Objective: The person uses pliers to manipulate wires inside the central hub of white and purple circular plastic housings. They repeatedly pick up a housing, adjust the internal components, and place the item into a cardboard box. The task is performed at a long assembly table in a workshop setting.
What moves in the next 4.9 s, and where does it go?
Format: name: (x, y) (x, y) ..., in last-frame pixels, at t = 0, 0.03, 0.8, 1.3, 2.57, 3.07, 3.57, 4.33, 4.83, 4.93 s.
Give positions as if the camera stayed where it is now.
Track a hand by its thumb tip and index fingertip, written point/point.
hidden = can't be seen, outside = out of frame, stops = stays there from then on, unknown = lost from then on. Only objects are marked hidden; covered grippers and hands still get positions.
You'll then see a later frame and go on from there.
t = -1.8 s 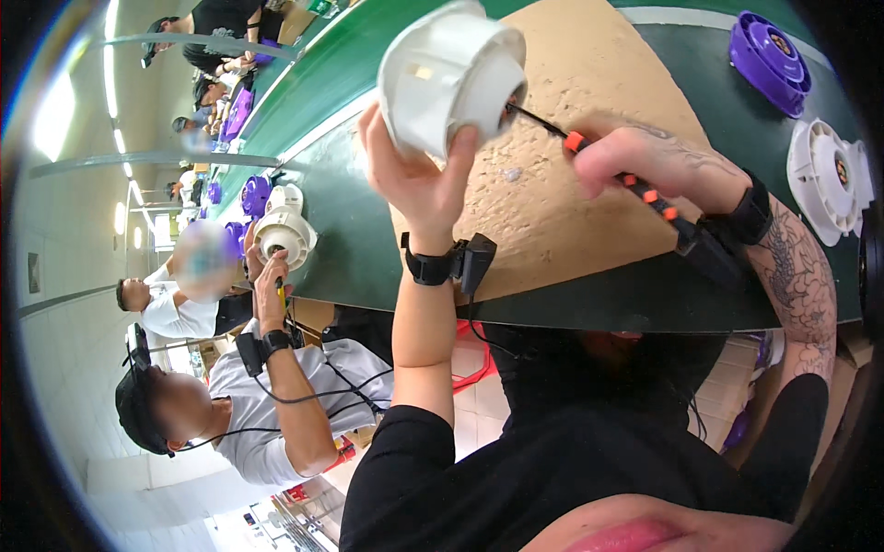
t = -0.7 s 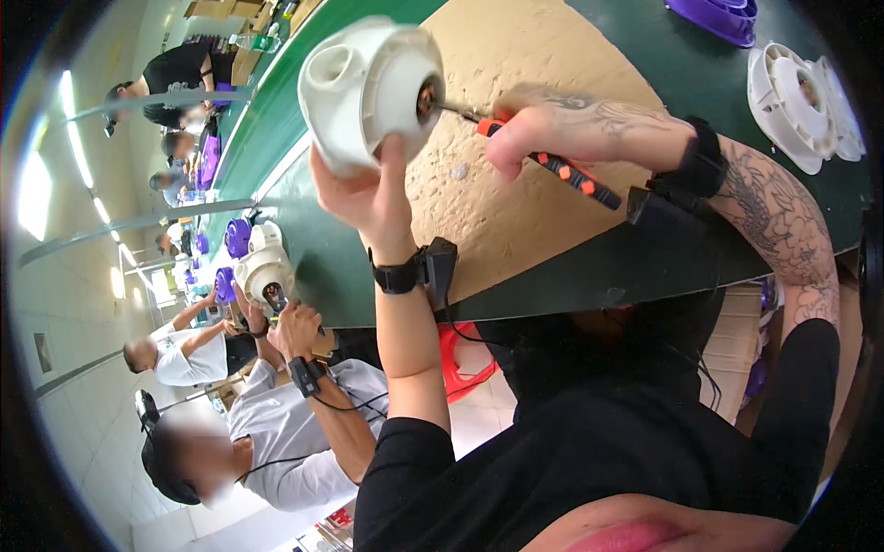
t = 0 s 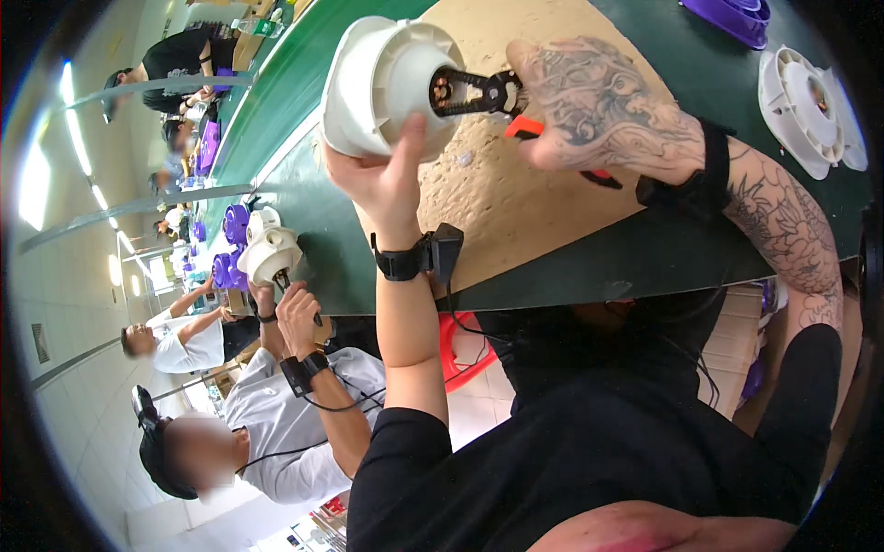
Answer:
white round plastic housing: (391, 91) (393, 90) (380, 91) (388, 91) (365, 90) (372, 79) (378, 85) (369, 92) (351, 78) (379, 77)
orange and black pliers: (532, 110) (531, 111) (526, 133) (526, 117) (521, 139) (521, 127) (518, 112) (514, 143) (516, 101) (517, 130)
left hand: (408, 111)/(354, 92) (409, 111)/(357, 92) (393, 123)/(342, 106) (398, 109)/(338, 95) (361, 132)/(314, 125) (375, 119)/(324, 116) (381, 114)/(325, 104) (359, 126)/(312, 118) (384, 112)/(320, 117) (394, 115)/(329, 114)
right hand: (526, 139)/(535, 93) (528, 140)/(539, 96) (517, 155)/(538, 138) (523, 140)/(540, 117) (502, 169)/(528, 175) (509, 164)/(541, 146) (524, 144)/(537, 109) (491, 162)/(520, 178) (500, 123)/(521, 145) (505, 152)/(521, 147)

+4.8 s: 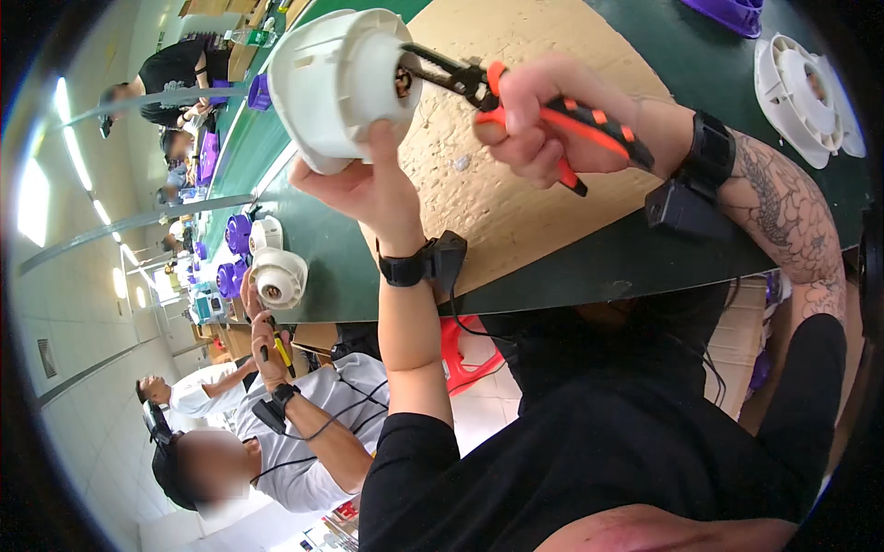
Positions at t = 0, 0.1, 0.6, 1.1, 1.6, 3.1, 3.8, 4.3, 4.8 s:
white round plastic housing: (345, 88) (374, 86) (369, 98) (411, 132) (420, 125) (386, 91) (512, 119) (532, 86) (556, 68)
orange and black pliers: (514, 108) (517, 138) (523, 136) (525, 116) (530, 110) (535, 117) (674, 126) (678, 124) (686, 110)
left hand: (380, 122)/(316, 128) (391, 124)/(325, 125) (332, 118)/(319, 112) (363, 117)/(351, 106) (372, 114)/(356, 106) (401, 69)/(347, 68) (511, 50)/(505, 67) (579, 32)/(541, 32) (615, 22)/(597, 36)
right hand: (498, 131)/(521, 153) (505, 161)/(521, 154) (525, 184)/(530, 130) (534, 137)/(521, 78) (535, 134)/(523, 80) (542, 144)/(553, 105) (667, 148)/(668, 88) (678, 151)/(690, 104) (686, 138)/(698, 83)

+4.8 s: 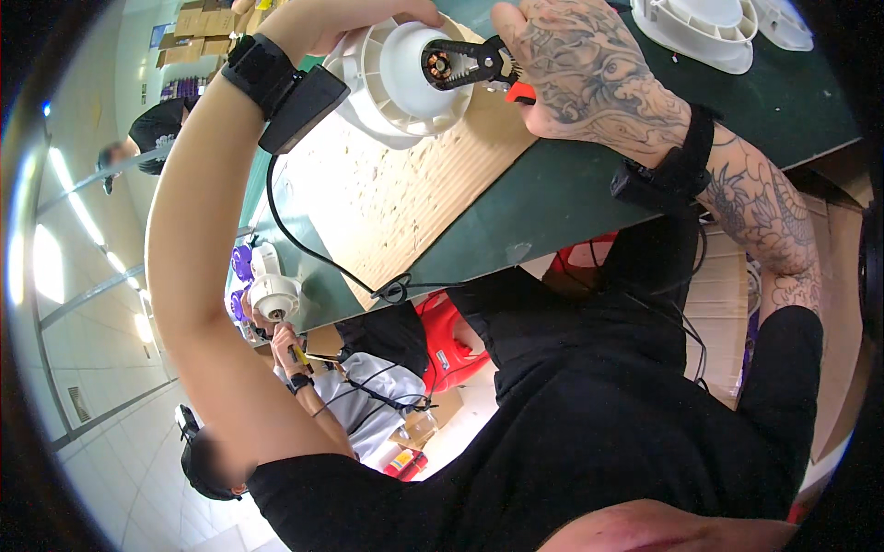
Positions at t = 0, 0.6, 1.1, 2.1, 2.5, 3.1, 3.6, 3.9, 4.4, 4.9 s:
white round plastic housing: (403, 80) (404, 82) (409, 77) (409, 76) (408, 56) outside outside (380, 3) (372, 24) (360, 37)
orange and black pliers: (522, 68) (519, 73) (523, 71) (525, 76) (537, 78) (525, 41) (540, 56) (535, 55) (532, 70) (543, 80)
left hand: (436, 21)/(438, 37) (440, 29)/(433, 38) (452, 24)/(439, 38) (458, 29)/(456, 43) (452, 3)/(427, 7) (393, 12)/(311, 0) (398, 12)/(309, 15) (419, 5)/outside (405, 14)/(321, 7) (395, 25)/(283, 19)
right hand: (534, 94)/(527, 37) (538, 103)/(533, 54) (534, 95)/(530, 48) (537, 105)/(530, 45) (544, 101)/(563, 88) (502, 63)/(522, 78) (521, 63)/(548, 73) (520, 82)/(533, 53) (518, 94)/(540, 62) (524, 108)/(537, 68)

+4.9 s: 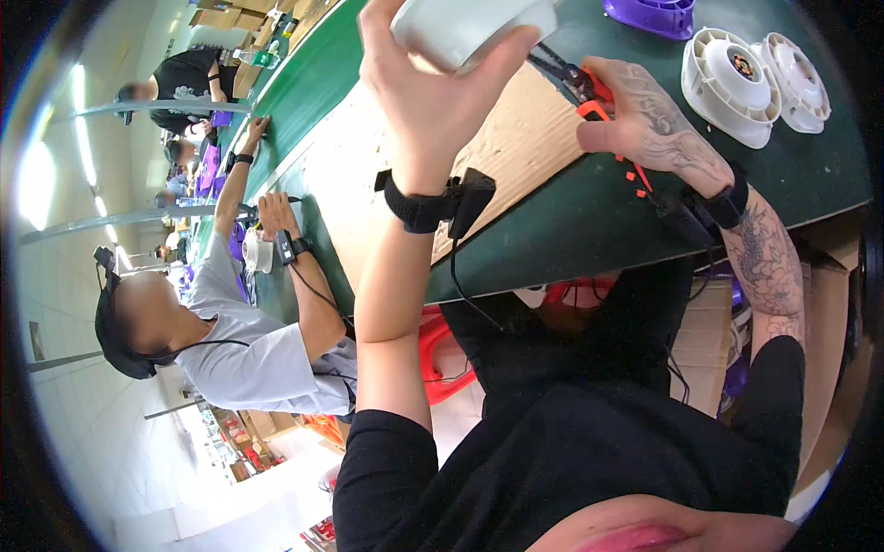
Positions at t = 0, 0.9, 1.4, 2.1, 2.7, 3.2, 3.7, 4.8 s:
white round plastic housing: (474, 22) outside (477, 10) (483, 17) (488, 7) (491, 4) (481, 6) (445, 110)
orange and black pliers: (597, 108) (582, 85) (580, 82) (573, 92) (573, 85) (577, 88) (577, 92) (579, 73)
left hand: (506, 24)/outside outside (488, 14)/(424, 14) (468, 17)/(429, 26) (481, 12)/(426, 19) (491, 13)/(430, 18) (472, 15)/(425, 22) (408, 71)/(409, 72)
right hand: (580, 126)/(590, 98) (569, 107)/(587, 95) (566, 105)/(581, 80) (560, 118)/(579, 113) (558, 109)/(582, 107) (559, 105)/(583, 110) (567, 113)/(578, 124) (561, 74)/(558, 88)

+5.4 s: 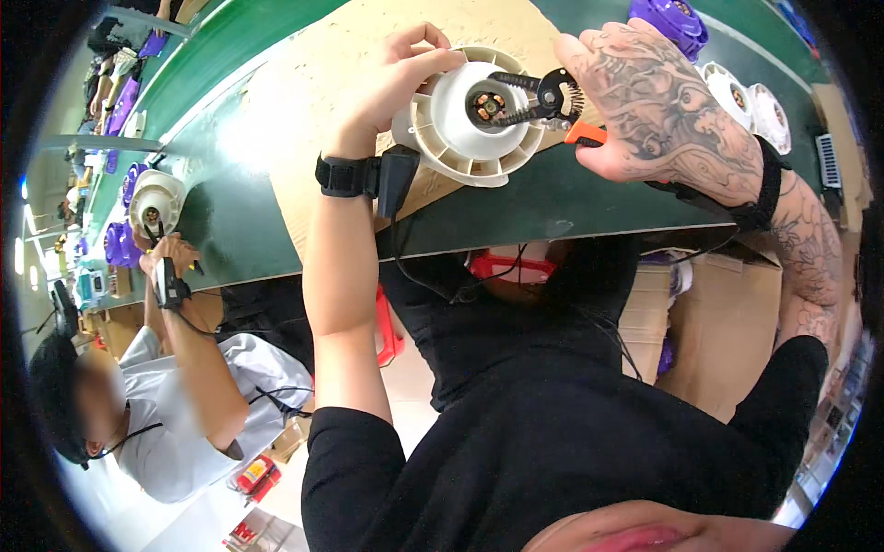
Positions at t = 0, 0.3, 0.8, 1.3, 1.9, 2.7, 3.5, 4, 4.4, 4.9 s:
white round plastic housing: (468, 116) (476, 111) (487, 96) (477, 42) (412, 11) (419, 15) (453, 49) (445, 38) (444, 33) (457, 30)
orange and black pliers: (587, 103) (591, 109) (583, 98) (587, 45) (530, 57) (534, 51) (568, 35) (555, 41) (556, 41) (566, 45)
left hand: (457, 55)/(450, 54) (465, 52)/(455, 54) (471, 40)/(459, 39) (415, 5)/outside (455, 20)/outside (449, 21)/outside (416, 18)/(417, 7) (435, 15)/outside (441, 20)/outside (451, 19)/outside
right hand: (595, 130)/(570, 44) (593, 125)/(584, 60) (596, 118)/(601, 62) (591, 80)/(611, 42) (535, 73)/(546, 46) (523, 69)/(539, 45) (572, 60)/(571, 13) (574, 81)/(592, 52) (564, 76)/(581, 44) (576, 80)/(593, 53)

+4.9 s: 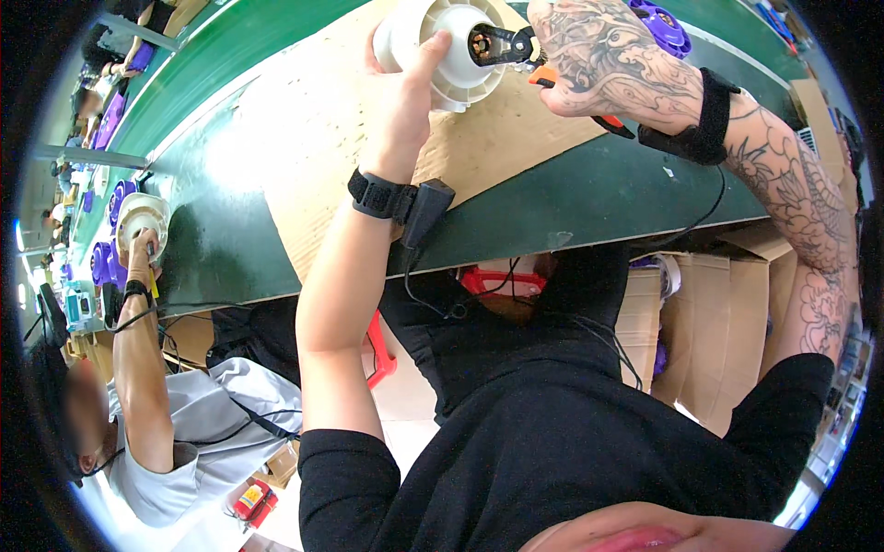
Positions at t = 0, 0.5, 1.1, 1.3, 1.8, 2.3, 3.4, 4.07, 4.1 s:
white round plastic housing: (442, 50) (425, 58) (435, 52) (436, 38) (406, 32) (424, 32) (416, 32) (409, 29) (407, 29)
orange and black pliers: (550, 59) (532, 64) (548, 84) (560, 105) (504, 100) (516, 108) (517, 114) (531, 113) (531, 110)
left hand: (437, 38)/(397, 18) (436, 43)/(395, 21) (461, 47)/(402, 14) (462, 48)/(393, 8) (425, 38)/(356, 8) (440, 49)/(385, 16) (411, 49)/(363, 21) (395, 38)/(352, 29) (395, 39)/(353, 29)
right hand: (560, 92)/(575, 66) (553, 92)/(564, 68) (539, 105)/(561, 96) (556, 108)/(546, 122) (496, 109)/(512, 100) (505, 125)/(505, 107) (503, 136)/(506, 114) (525, 120)/(514, 145) (529, 121)/(519, 144)

